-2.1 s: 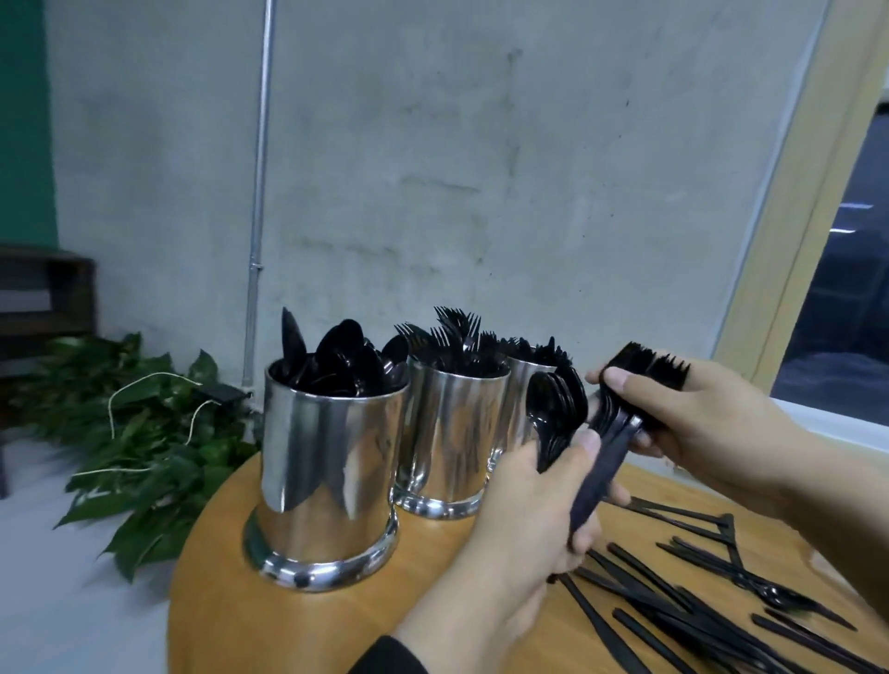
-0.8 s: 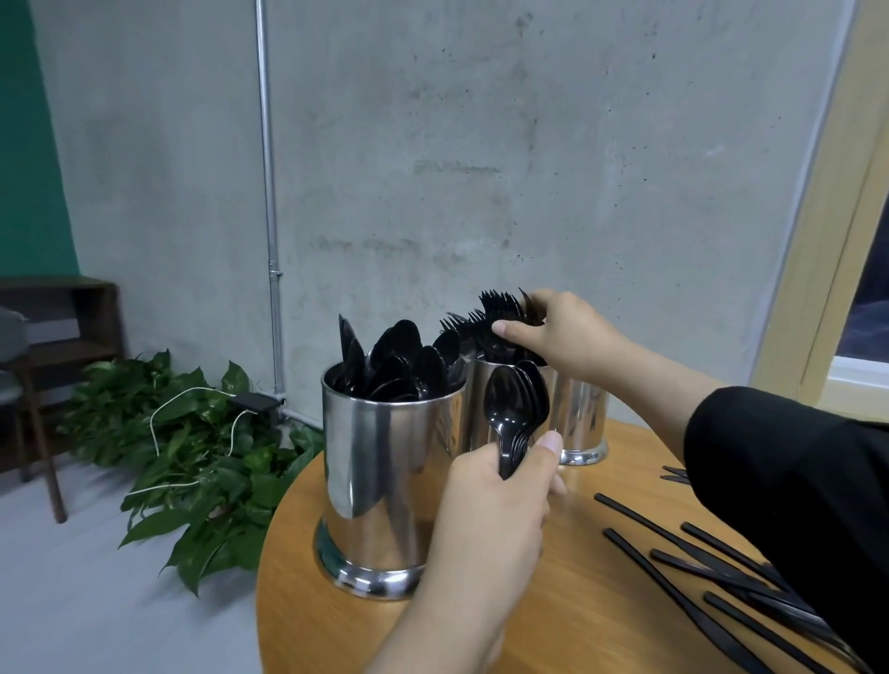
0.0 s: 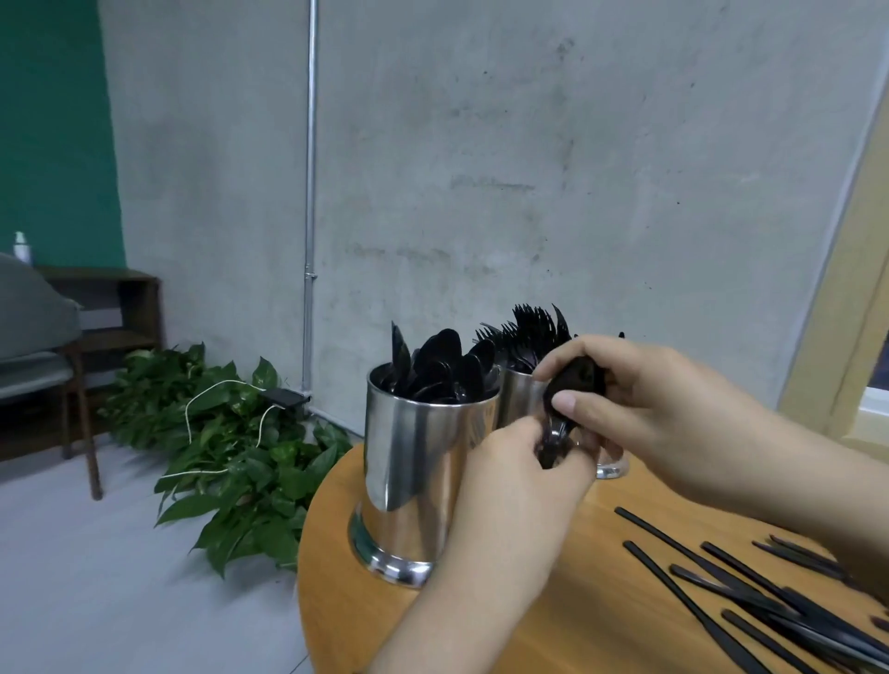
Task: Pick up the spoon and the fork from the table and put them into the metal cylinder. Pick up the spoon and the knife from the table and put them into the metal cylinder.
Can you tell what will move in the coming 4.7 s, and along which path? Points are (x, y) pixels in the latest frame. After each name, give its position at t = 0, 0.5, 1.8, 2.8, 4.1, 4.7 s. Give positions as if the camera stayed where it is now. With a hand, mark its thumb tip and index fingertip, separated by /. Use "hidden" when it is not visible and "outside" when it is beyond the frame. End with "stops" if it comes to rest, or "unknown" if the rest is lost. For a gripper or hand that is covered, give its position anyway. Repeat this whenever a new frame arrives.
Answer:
bunch of black plastic spoons: (565, 410) (523, 273) hidden hidden hidden hidden
left hand: (596, 430)/(579, 472) (418, 369)/(369, 297) outside outside outside outside
right hand: (555, 398)/(537, 389) (538, 229)/(528, 220) outside outside outside outside

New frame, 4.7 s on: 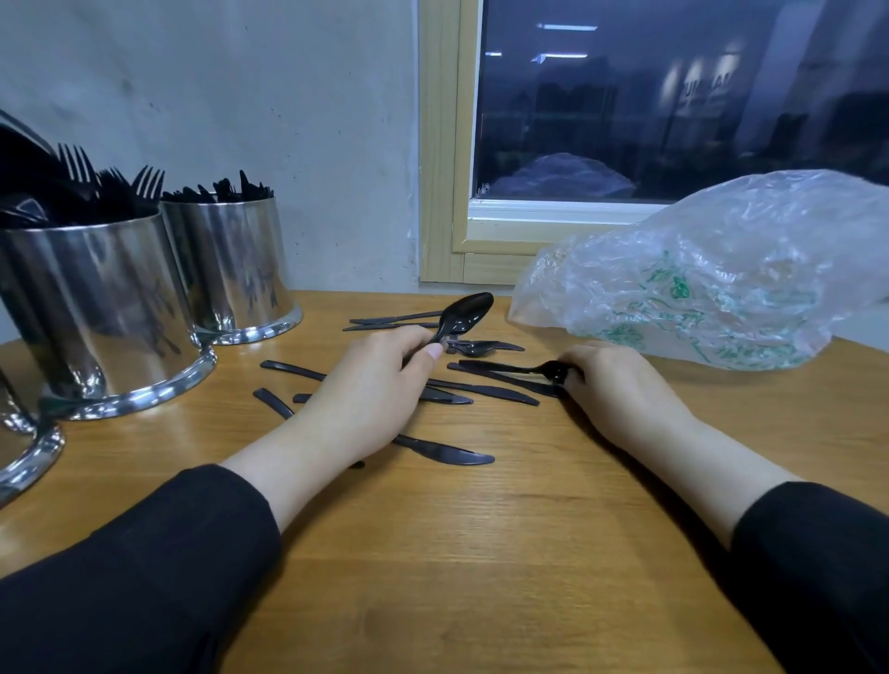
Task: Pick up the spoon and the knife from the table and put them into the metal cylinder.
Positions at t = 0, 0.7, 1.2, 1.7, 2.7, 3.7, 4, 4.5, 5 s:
black plastic spoon: (453, 322) (449, 307) (365, 283) (408, 298) (293, 280) (263, 281) (246, 269) (315, 329) (286, 306)
black plastic spoon: (528, 370) (459, 325) hidden hidden hidden hidden hidden hidden hidden
black plastic spoon: (465, 347) (465, 347) (461, 345) (429, 312) hidden hidden hidden hidden hidden
black plastic knife: (421, 446) (421, 446) (421, 446) (421, 446) (403, 442) (323, 290) (309, 277) (360, 350) (347, 314)
black plastic knife: (281, 407) (281, 407) (281, 407) (281, 407) (281, 407) (274, 434) (266, 446) (369, 356) hidden
black plastic knife: (431, 396) (431, 396) (431, 396) (431, 396) (431, 396) (431, 396) (431, 396) (431, 396) (369, 399)
left hand: (435, 337)/(451, 348) (442, 335)/(451, 369) (360, 293)/(376, 320) (391, 321)/(397, 354) (309, 306)/(305, 348) (268, 311)/(283, 333) (256, 305)/(270, 328) (317, 363)/(319, 391) (297, 338)/(296, 361)
right hand: (575, 372)/(561, 373) (471, 308)/(476, 263) (480, 342)/(489, 332) (455, 296)/(453, 287) (419, 464)/(440, 449) (267, 464)/(314, 448) (301, 448)/(313, 445) (392, 327)/(414, 315) (418, 397)/(416, 394)

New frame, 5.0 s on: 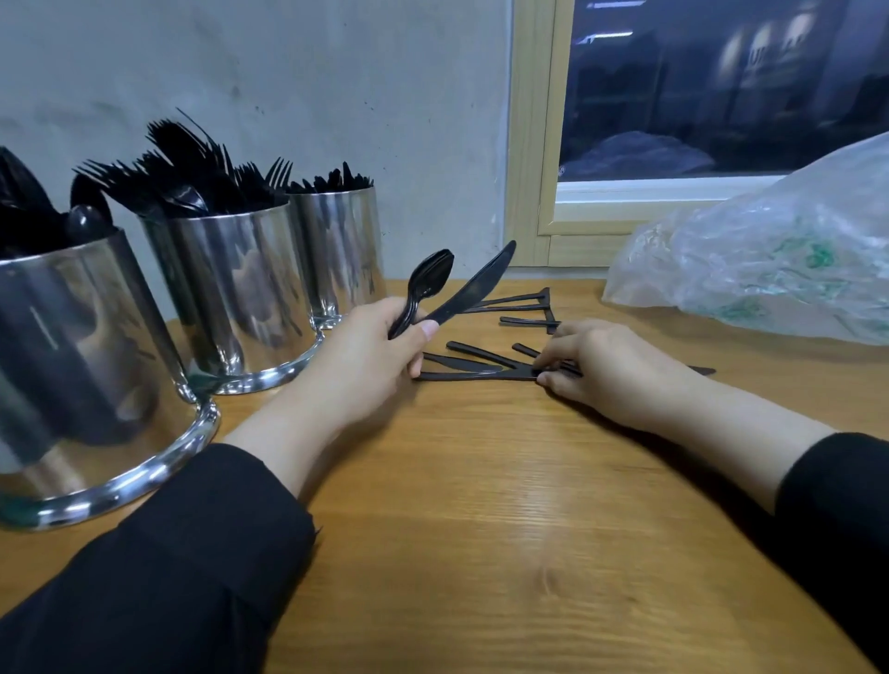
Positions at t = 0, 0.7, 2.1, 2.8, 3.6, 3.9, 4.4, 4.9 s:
black plastic spoon: (424, 282) (421, 267) (429, 258) (364, 255) (439, 301) (411, 284) (425, 288) (446, 296)
black plastic knife: (469, 292) (471, 283) (476, 262) (403, 240) (484, 309) (455, 281) hidden hidden
black plastic knife: (493, 375) (497, 328) (498, 262) (414, 237) hidden hidden hidden hidden
black plastic knife: (458, 364) (458, 364) (458, 364) (430, 360) (497, 328) hidden hidden hidden
black plastic knife: (493, 357) (493, 357) (493, 357) (493, 357) (493, 357) (512, 363) (494, 366) (487, 346)
left hand: (430, 314)/(429, 337) (425, 306)/(424, 324) (426, 298)/(434, 275) (379, 284)/(375, 316) (439, 340)/(420, 371) (418, 317)/(405, 353) (432, 326)/(414, 354) (448, 331)/(450, 349)
right hand: (537, 375)/(532, 372) (550, 315)/(548, 323) (518, 337)/(534, 354) (442, 366)/(451, 362) (551, 271)/(536, 305) (536, 371)/(559, 373) (531, 372)/(548, 373) (536, 318)/(542, 323)

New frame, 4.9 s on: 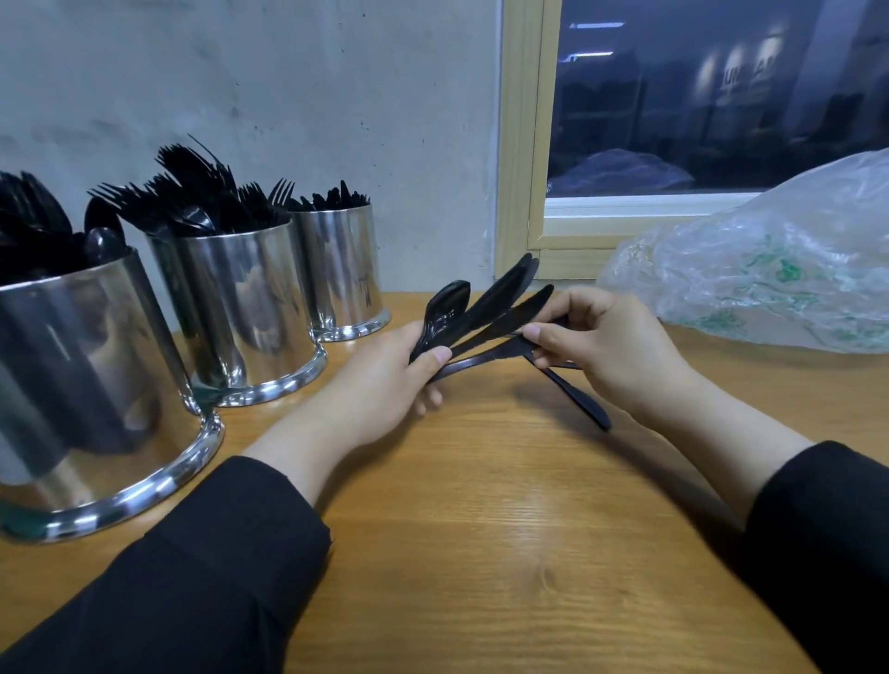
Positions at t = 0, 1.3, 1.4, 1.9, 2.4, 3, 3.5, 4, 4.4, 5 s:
black plastic spoon: (443, 310) (431, 283) (466, 301) (508, 302) (482, 280) (439, 282) (420, 272) (454, 277) (456, 287) (399, 278)
black plastic knife: (572, 393) (533, 379) (544, 365) hidden hidden hidden hidden hidden hidden hidden
black plastic knife: (594, 365) (594, 365) (604, 366) (637, 367) (594, 355) (516, 273) (494, 255) (535, 260) (533, 267) hidden
black plastic knife: (548, 334) (548, 334) (548, 334) (548, 334) (548, 334) (548, 334) (541, 325) (512, 319) (516, 306) hidden
pair of black plastic knives: (497, 316) (497, 316) (497, 316) (497, 316) (497, 316) (497, 316) (497, 316) (497, 316) (488, 317) (475, 319)
bunch of black plastic knives: (493, 306) (479, 267) (514, 295) (552, 298) (524, 268) (474, 270) (456, 258) (492, 262) (496, 275) (433, 263)
left hand: (446, 343)/(447, 360) (447, 321)/(456, 339) (473, 341)/(480, 349) (512, 341)/(512, 361) (495, 312)/(504, 324) (455, 316)/(458, 334) (441, 302)/(444, 323) (468, 310)/(479, 314) (478, 320)/(473, 348) (426, 303)/(428, 321)
right hand: (529, 330)/(535, 335) (585, 376)/(577, 379) (584, 362)/(586, 370) (629, 366)/(637, 354) (603, 370)/(621, 366) (571, 308)/(566, 301) (564, 322)/(571, 331) (541, 312)/(543, 306) (528, 299)/(534, 285) (495, 318)/(493, 306)

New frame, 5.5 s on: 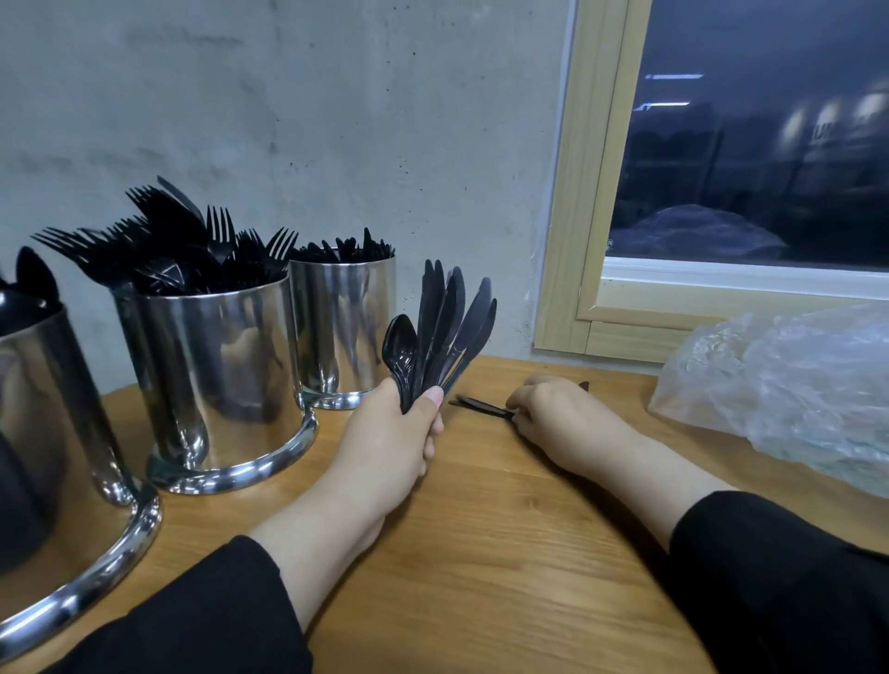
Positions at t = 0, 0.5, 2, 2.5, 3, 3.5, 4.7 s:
black plastic spoon: (400, 352) (395, 348) (435, 369) (425, 363) (413, 357) (406, 356) (444, 369)
pair of black plastic knives: (489, 409) (504, 419) (488, 398) hidden hidden hidden hidden
black plastic knife: (583, 386) (583, 386) (583, 386) (584, 398) (546, 412) (460, 381) hidden
bunch of black plastic knives: (447, 333) (443, 328) (471, 360) (464, 358) (450, 352) (436, 340) (512, 375)
left hand: (431, 383)/(433, 415) (429, 378)/(430, 410) (483, 409)/(496, 398) (468, 404)/(479, 411) (452, 397)/(463, 400) (446, 389)/(464, 380) (486, 386)/(500, 409)
right hand: (519, 413)/(516, 417) (529, 430)/(535, 433) (486, 390)/(480, 379) (554, 406)/(594, 429) (553, 428)/(565, 411) (465, 378)/(452, 377) (501, 319)/(491, 328)

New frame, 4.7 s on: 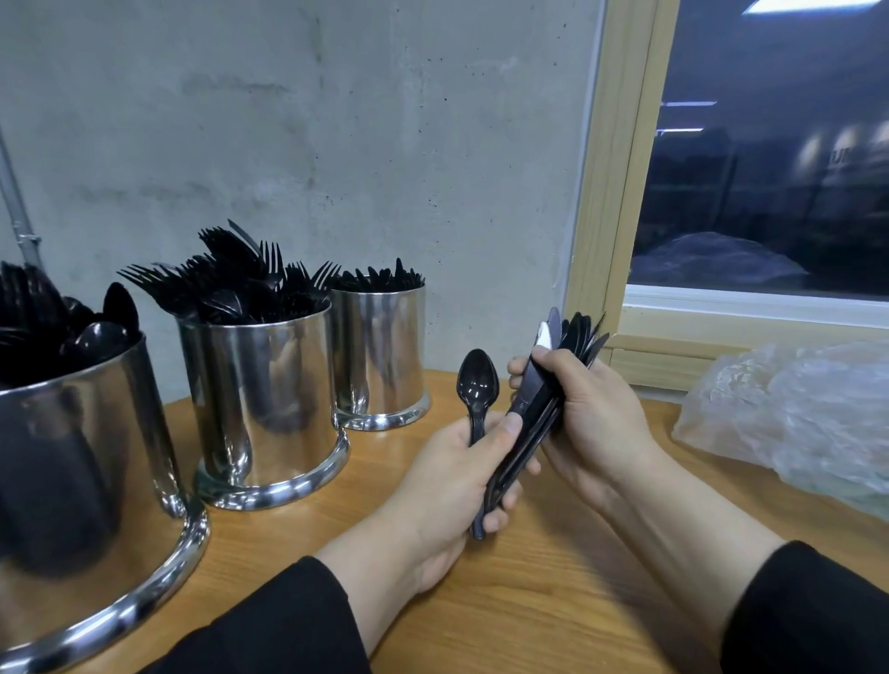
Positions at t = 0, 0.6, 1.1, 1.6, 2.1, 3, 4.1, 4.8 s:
black plastic spoon: (478, 396) (472, 402) (452, 369) (389, 335) (317, 284) (312, 276) outside outside
bunch of black plastic knives: (542, 403) (542, 422) (517, 353) (465, 315) (415, 158) (377, 273) hidden hidden
left hand: (518, 414)/(531, 436) (493, 423)/(517, 440) (487, 385)/(493, 414) (414, 341)/(437, 369) (347, 298)/(369, 328) (345, 298)/(366, 327) outside outside
right hand: (531, 350)/(521, 358) (515, 372)/(531, 409) (502, 282)/(504, 318) (448, 252)/(482, 301) (404, 107)/(438, 135) (340, 226)/(365, 259) outside outside

